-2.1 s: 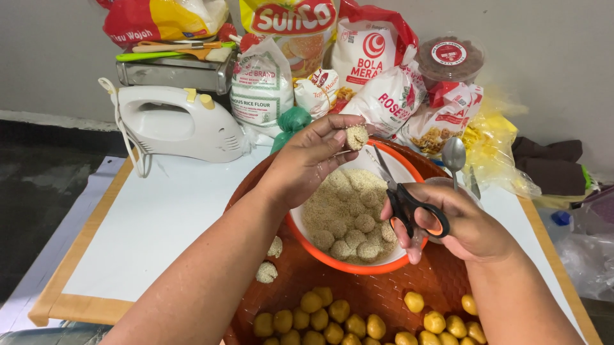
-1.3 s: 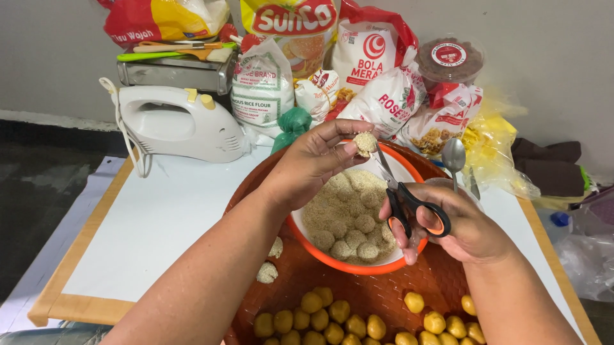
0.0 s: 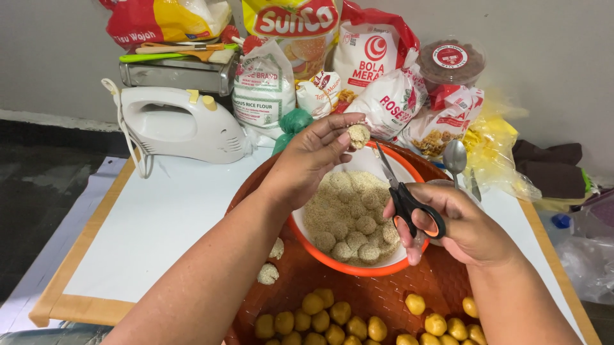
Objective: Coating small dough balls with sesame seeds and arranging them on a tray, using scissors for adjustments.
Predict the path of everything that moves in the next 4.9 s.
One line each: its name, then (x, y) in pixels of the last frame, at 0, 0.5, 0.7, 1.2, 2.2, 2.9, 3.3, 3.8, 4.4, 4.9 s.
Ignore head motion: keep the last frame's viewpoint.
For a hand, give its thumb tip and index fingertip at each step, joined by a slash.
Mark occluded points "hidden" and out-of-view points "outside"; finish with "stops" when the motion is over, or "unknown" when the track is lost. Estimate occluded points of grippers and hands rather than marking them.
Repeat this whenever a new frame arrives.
black and orange scissors: (398, 192) (399, 190) (402, 188) (400, 191) (397, 192) (404, 187) (401, 172) (411, 162) (402, 164) (398, 167)
sesame-coated dough ball: (358, 135) (360, 137) (360, 139) (367, 146) (367, 149) (359, 138) (357, 138) (339, 128) (285, 175) (259, 207)
left hand: (349, 138)/(360, 120) (349, 139)/(345, 132) (352, 142)/(356, 123) (357, 147)/(362, 138) (361, 152)/(374, 137) (348, 139)/(359, 125) (344, 138)/(354, 128) (346, 138)/(344, 117) (292, 185)/(296, 167) (253, 216)/(266, 207)
right hand: (416, 216)/(389, 217) (424, 211)/(386, 219) (434, 209)/(387, 217) (430, 213)/(385, 220) (412, 215)/(389, 219) (417, 211)/(391, 207) (415, 207)/(410, 163) (414, 193)/(425, 154) (406, 196)/(413, 158) (406, 200)/(409, 162)

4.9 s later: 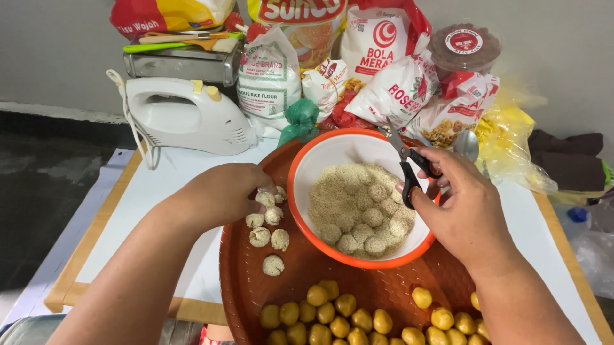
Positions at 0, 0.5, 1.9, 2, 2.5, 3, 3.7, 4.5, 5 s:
black and orange scissors: (407, 158) (407, 158) (418, 151) stops
sesame-coated dough ball: hidden hidden hidden hidden (362, 168) (365, 164) (372, 157) (381, 152) (385, 149)
left hand: (259, 208)/(271, 199) (270, 169)/(279, 157) (349, 177)/(342, 183) (379, 161)/(363, 181) (386, 168)/(364, 181) (394, 165)/(377, 178) (379, 149)/(385, 150) (379, 141)/(393, 147) (383, 138)/(398, 140)

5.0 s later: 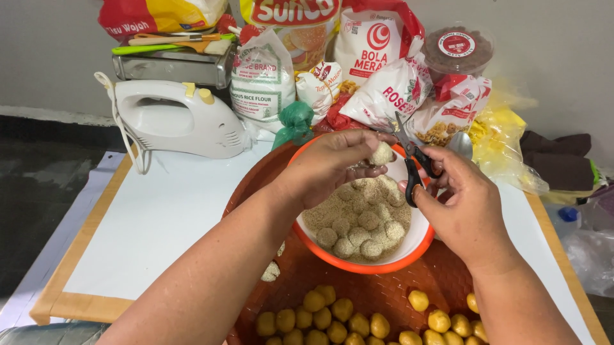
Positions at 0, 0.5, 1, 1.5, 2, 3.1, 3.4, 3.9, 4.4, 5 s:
left hand: (378, 142)/(393, 144) (380, 151)/(389, 149) (384, 154)/(390, 151) (380, 144)/(385, 149) (381, 148)/(390, 147) (382, 148)/(381, 147) (378, 153)/(384, 141) (381, 150)/(390, 128) (373, 141)/(382, 134) (371, 132)/(383, 132)

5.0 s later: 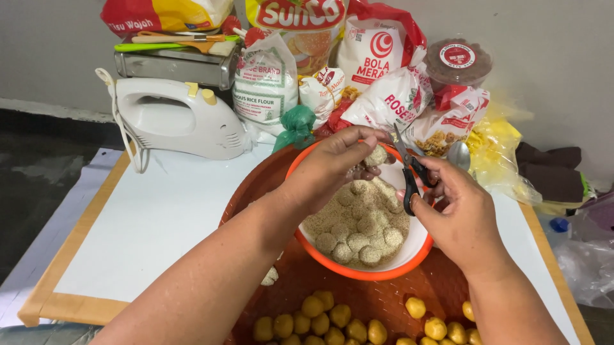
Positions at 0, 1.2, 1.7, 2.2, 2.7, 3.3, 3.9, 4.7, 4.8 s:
black and orange scissors: (409, 165) (410, 163) (407, 164) (409, 164) (411, 164) (412, 164) (403, 196) stops
sesame-coated dough ball: (375, 154) (374, 154) (370, 150) (373, 151) (380, 153) (378, 149) (373, 137) (382, 148) (381, 147)
left hand: (376, 140)/(387, 140) (373, 144)/(385, 140) (380, 155)/(383, 143) (379, 151)/(382, 144) (382, 152)/(390, 143) (374, 142)/(379, 128) (370, 137)/(381, 124) (379, 149)/(394, 134) (379, 148)/(395, 133)
right hand: (409, 199)/(418, 162) (408, 197)/(420, 160) (408, 198)/(416, 163) (410, 197)/(418, 162) (410, 198)/(420, 161) (411, 199)/(420, 163) (424, 221)/(385, 222) stops

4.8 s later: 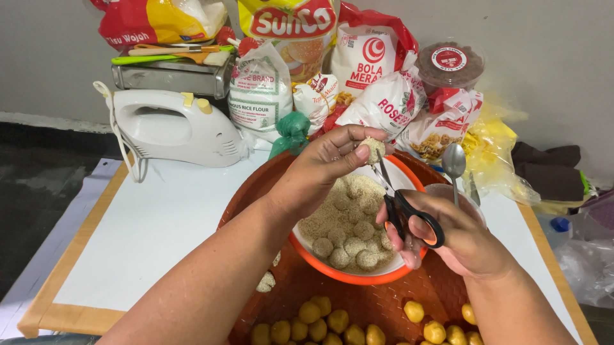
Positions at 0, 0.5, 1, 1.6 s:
left hand: (369, 151)/(385, 137) (365, 147)/(380, 135) (364, 145)/(379, 134) (357, 143)/(367, 128)
right hand: (412, 221)/(379, 224) (403, 223)/(387, 224) (401, 225)/(384, 225) (428, 221)/(387, 223)

